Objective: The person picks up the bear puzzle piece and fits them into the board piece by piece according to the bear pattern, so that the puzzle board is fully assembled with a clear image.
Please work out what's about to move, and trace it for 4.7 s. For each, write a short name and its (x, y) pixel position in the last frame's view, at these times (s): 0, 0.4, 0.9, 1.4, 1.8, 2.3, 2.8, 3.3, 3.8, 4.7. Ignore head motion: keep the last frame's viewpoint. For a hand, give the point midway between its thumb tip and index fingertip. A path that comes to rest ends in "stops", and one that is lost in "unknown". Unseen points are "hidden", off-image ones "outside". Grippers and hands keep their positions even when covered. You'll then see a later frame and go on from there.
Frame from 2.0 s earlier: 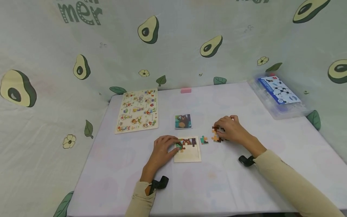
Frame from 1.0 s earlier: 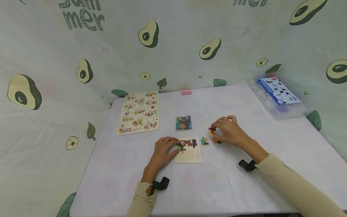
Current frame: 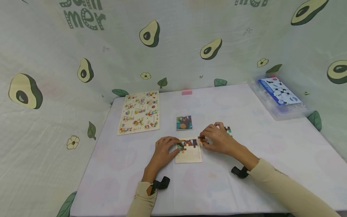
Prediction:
brown bear-chest puzzle piece: (202, 140) (199, 142) (194, 145) (191, 146) (190, 147) stops
right hand: (204, 142) (201, 145) (195, 147) (191, 148) (190, 149) (189, 150) (189, 152) (189, 152) (209, 140) (232, 129)

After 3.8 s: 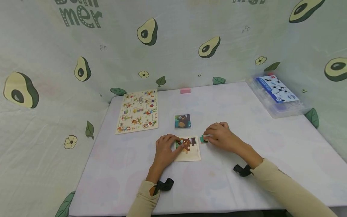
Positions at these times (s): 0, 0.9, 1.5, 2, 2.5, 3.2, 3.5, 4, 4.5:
dark brown and green edge puzzle piece: (225, 127) (225, 128) (225, 127) (223, 126) (215, 131) (209, 137) (206, 140) (201, 141) (196, 143)
right hand: (207, 139) (230, 128) (230, 128) (229, 129) (220, 134) (214, 140) (210, 142) (204, 144) (200, 146)

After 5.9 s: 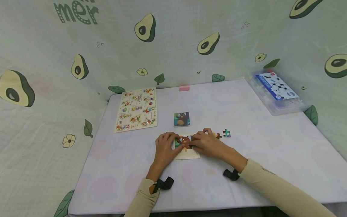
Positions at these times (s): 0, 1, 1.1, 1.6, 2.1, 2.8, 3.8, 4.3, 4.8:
teal and orange corner puzzle piece: hidden (202, 138) (202, 137) (201, 137) (192, 143) (186, 146) (180, 150) stops
right hand: (192, 148) (206, 138) (205, 139) (206, 139) (195, 145) (189, 149) (183, 153) stops

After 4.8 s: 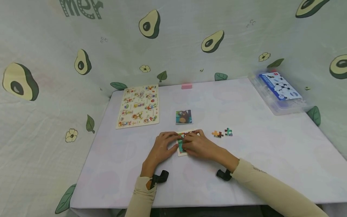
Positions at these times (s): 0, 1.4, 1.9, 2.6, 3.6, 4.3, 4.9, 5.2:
orange and brown edge puzzle piece: (217, 134) (218, 134) (213, 136) (207, 138) (198, 143) (193, 146) (190, 147) (189, 147)
right hand: (186, 152) (221, 136) (216, 137) (209, 140) (200, 146) (195, 147) (191, 148) (191, 149)

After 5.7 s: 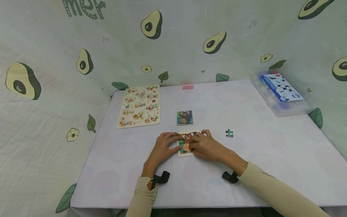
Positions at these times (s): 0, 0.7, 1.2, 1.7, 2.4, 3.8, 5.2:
teal and purple corner puzzle piece: (229, 133) (229, 133) (229, 133) (230, 133) (230, 133) (209, 143) (199, 148)
right hand: (192, 152) (192, 155) (192, 155) (211, 140) (232, 136) (211, 145) (199, 151)

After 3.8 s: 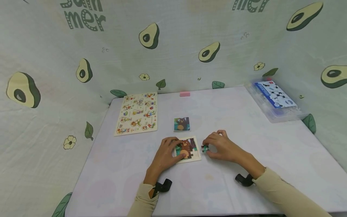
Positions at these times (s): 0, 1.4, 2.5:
teal and purple corner puzzle piece: (205, 148) (195, 153) (194, 154)
right hand: (207, 150) (196, 156) (196, 158)

